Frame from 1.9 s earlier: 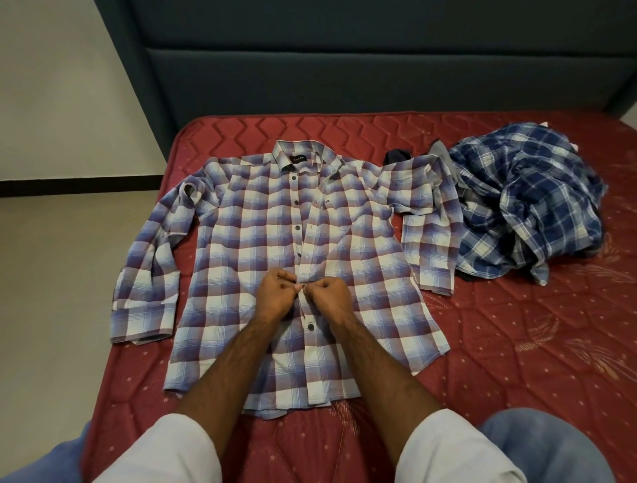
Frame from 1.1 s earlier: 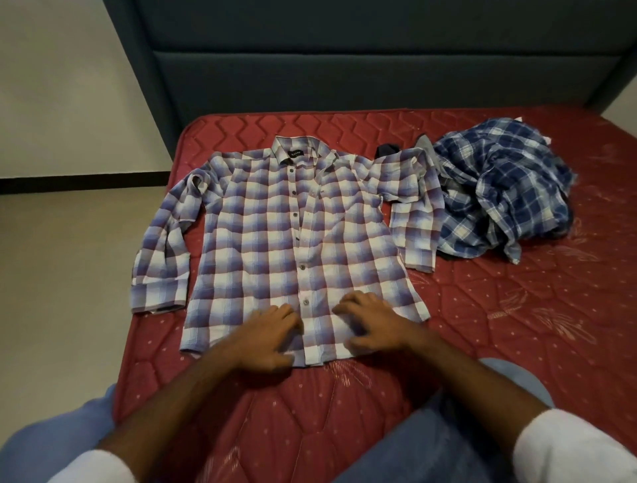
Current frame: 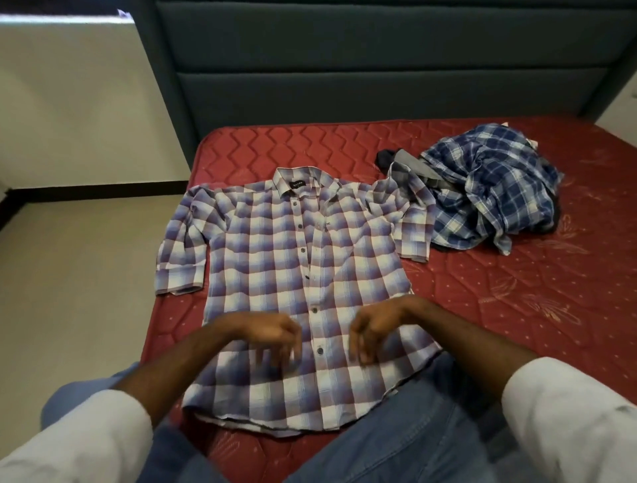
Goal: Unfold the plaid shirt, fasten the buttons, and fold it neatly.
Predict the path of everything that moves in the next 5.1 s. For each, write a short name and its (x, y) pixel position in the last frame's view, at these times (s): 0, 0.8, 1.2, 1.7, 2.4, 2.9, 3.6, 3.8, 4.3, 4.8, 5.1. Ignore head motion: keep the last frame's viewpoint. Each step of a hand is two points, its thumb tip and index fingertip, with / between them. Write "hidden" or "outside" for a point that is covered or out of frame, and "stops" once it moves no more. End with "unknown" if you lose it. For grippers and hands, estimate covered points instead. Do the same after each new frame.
left hand: (295, 335)/(298, 341) (303, 278)/(305, 278) (304, 276)/(306, 275) (304, 275)/(307, 274) (308, 272)/(308, 276) (303, 275)/(300, 271) (309, 277)/(304, 267) (310, 274)/(304, 267) (300, 249)/(301, 256) (300, 250)/(302, 249) (299, 252)/(301, 251)
right hand: (360, 338)/(351, 342) (314, 276)/(320, 279) (320, 276)/(316, 280) (316, 277)/(313, 280) (310, 276)/(312, 280) (308, 280)/(313, 282) (316, 241)/(318, 243) (302, 246)/(309, 252) (316, 249)/(314, 252) stops

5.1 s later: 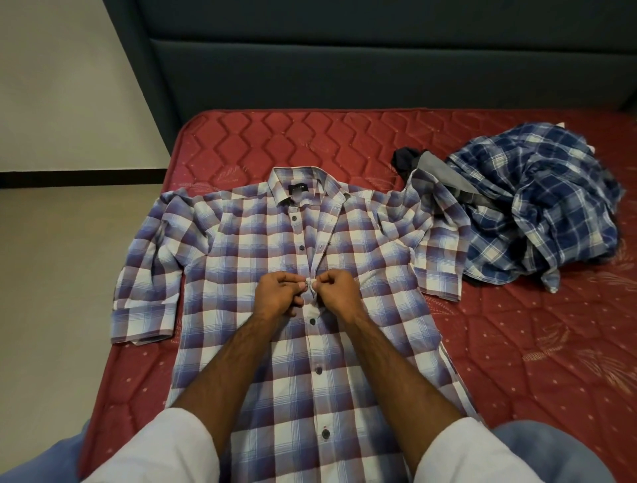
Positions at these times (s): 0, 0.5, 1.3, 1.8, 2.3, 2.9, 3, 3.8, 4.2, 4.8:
purple and white plaid shirt: (313, 319) (313, 318) (313, 318) (313, 320) (311, 311) stops
left hand: (299, 285)/(302, 282) (300, 284)/(301, 283) (303, 279)/(301, 280) (299, 279)/(295, 267) (303, 273)/(295, 265) (300, 246)/(301, 247) (298, 247)/(301, 246) (298, 248)/(299, 247) stops
right hand: (317, 281)/(314, 282) (314, 284)/(312, 286) (311, 286)/(311, 287) (311, 277)/(308, 293) (308, 243)/(317, 244) (310, 248)/(313, 251) (310, 249)/(312, 249) (314, 249)/(307, 252) (312, 251)/(308, 251) (303, 254)/(306, 254)

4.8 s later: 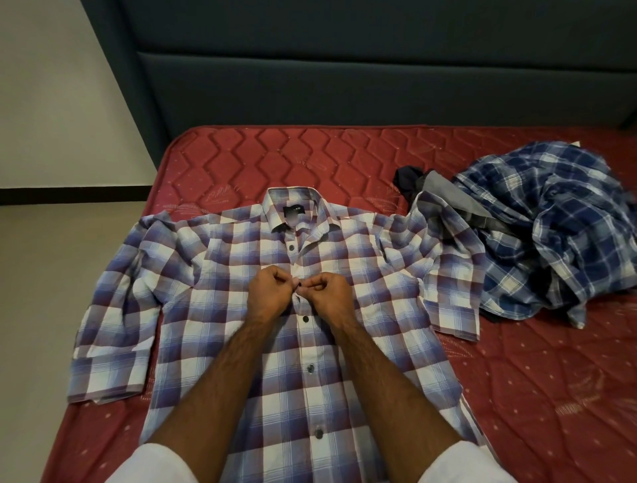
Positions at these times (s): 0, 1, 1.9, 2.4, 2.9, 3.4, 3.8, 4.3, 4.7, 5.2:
purple and white plaid shirt: (309, 347) (303, 322) (301, 325) (300, 324) (300, 323) (299, 321) (301, 321) (298, 323) stops
left hand: (292, 278)/(291, 278) (290, 247)/(293, 247) (291, 249)/(290, 243) (290, 245)/(291, 245) (283, 250)/(276, 238) (295, 241)/(276, 221) (284, 226)/(280, 217) (286, 240)/(286, 243) stops
right hand: (299, 285)/(303, 285) (306, 247)/(308, 252) (295, 252)/(296, 251) (292, 249)/(297, 249) (296, 245)/(297, 257) (305, 214)/(304, 227) (303, 233)/(304, 235) (295, 247)/(300, 245) stops

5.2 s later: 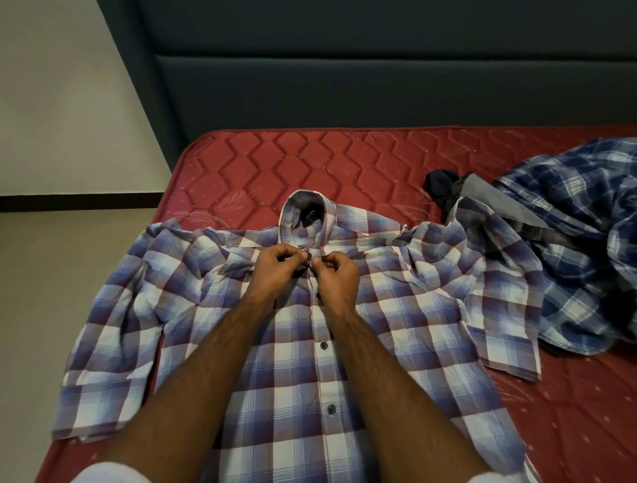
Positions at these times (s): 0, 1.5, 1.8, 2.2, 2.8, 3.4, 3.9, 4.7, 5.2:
purple and white plaid shirt: (317, 354) (318, 353) (317, 354) (316, 354) (318, 354) (328, 424) (309, 445) (357, 449) hidden
left hand: (303, 255)/(305, 258) (302, 262)/(308, 261) (301, 265)/(307, 263) (303, 258)/(309, 267) (303, 253)/(304, 264) (155, 376)/(168, 348) (144, 387)/(165, 342) (112, 193)/(107, 151) unknown
right hand: (313, 257)/(314, 259) (315, 265)/(316, 259) (312, 263)/(316, 262) (309, 262)/(314, 261) (315, 264)/(317, 261) (195, 451)/(192, 440) outside (366, 408)/(384, 384) unknown

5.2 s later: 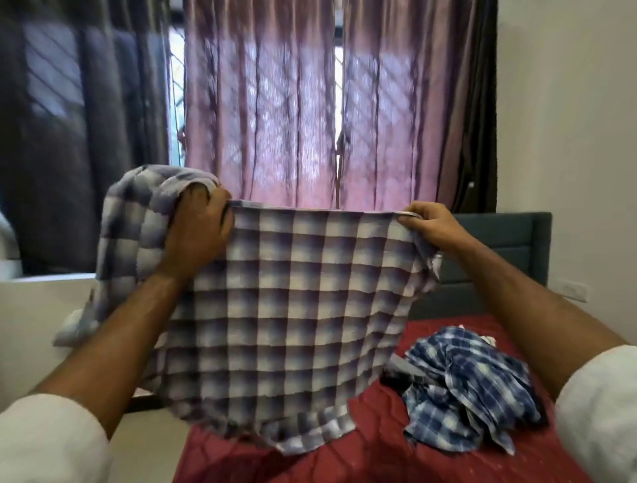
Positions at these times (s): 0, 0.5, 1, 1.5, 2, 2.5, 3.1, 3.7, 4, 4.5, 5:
purple and white plaid shirt: (279, 309) (298, 303) (321, 421) (319, 446) (327, 436) (328, 441) (325, 438) (295, 450) (290, 454) (295, 461) (293, 463)
left hand: (226, 204)/(221, 198) (194, 163)/(184, 168) (247, 328)/(240, 330) (289, 378)/(284, 369) (323, 448)/(318, 439) (330, 469)/(320, 461) (224, 482)/outside (178, 453)/(163, 466) outside outside outside
right hand: (397, 221)/(400, 225) (413, 205)/(398, 206) (390, 341)/(382, 341) (358, 363)/(358, 351) (408, 446)/(434, 445) (438, 466)/(445, 447) outside outside outside outside outside

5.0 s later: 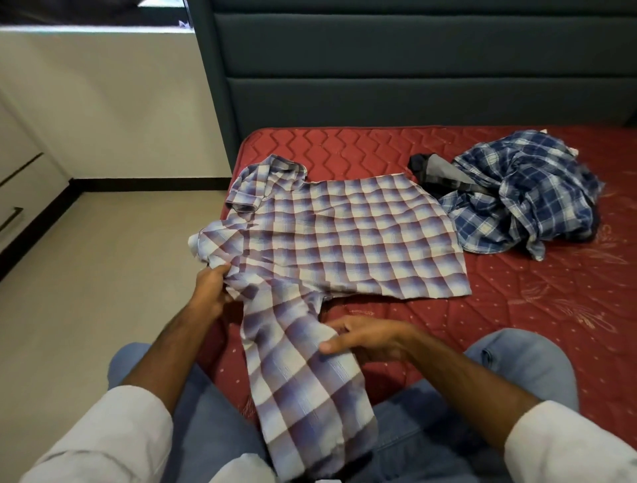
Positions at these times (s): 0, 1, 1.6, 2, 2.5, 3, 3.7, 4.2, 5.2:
purple and white plaid shirt: (323, 244) (324, 242) (330, 244) (329, 246) (331, 245) (332, 248) (329, 252) (330, 255) (329, 222)
left hand: (231, 270)/(235, 266) (334, 311)/(323, 297) (335, 318)/(335, 302) (335, 327)/(346, 305) (365, 323)/(379, 296) (349, 322)/(358, 325) (257, 316)/(228, 304) (244, 313)/(242, 318) (238, 237)/(236, 234)
right hand: (321, 354)/(309, 352) (414, 300)/(415, 292) (459, 277)/(459, 277) (465, 290)/(475, 279) (419, 309)/(410, 295) (440, 308)/(438, 309) (427, 287)/(425, 287) (452, 301)/(452, 296) (475, 238)/(492, 240)

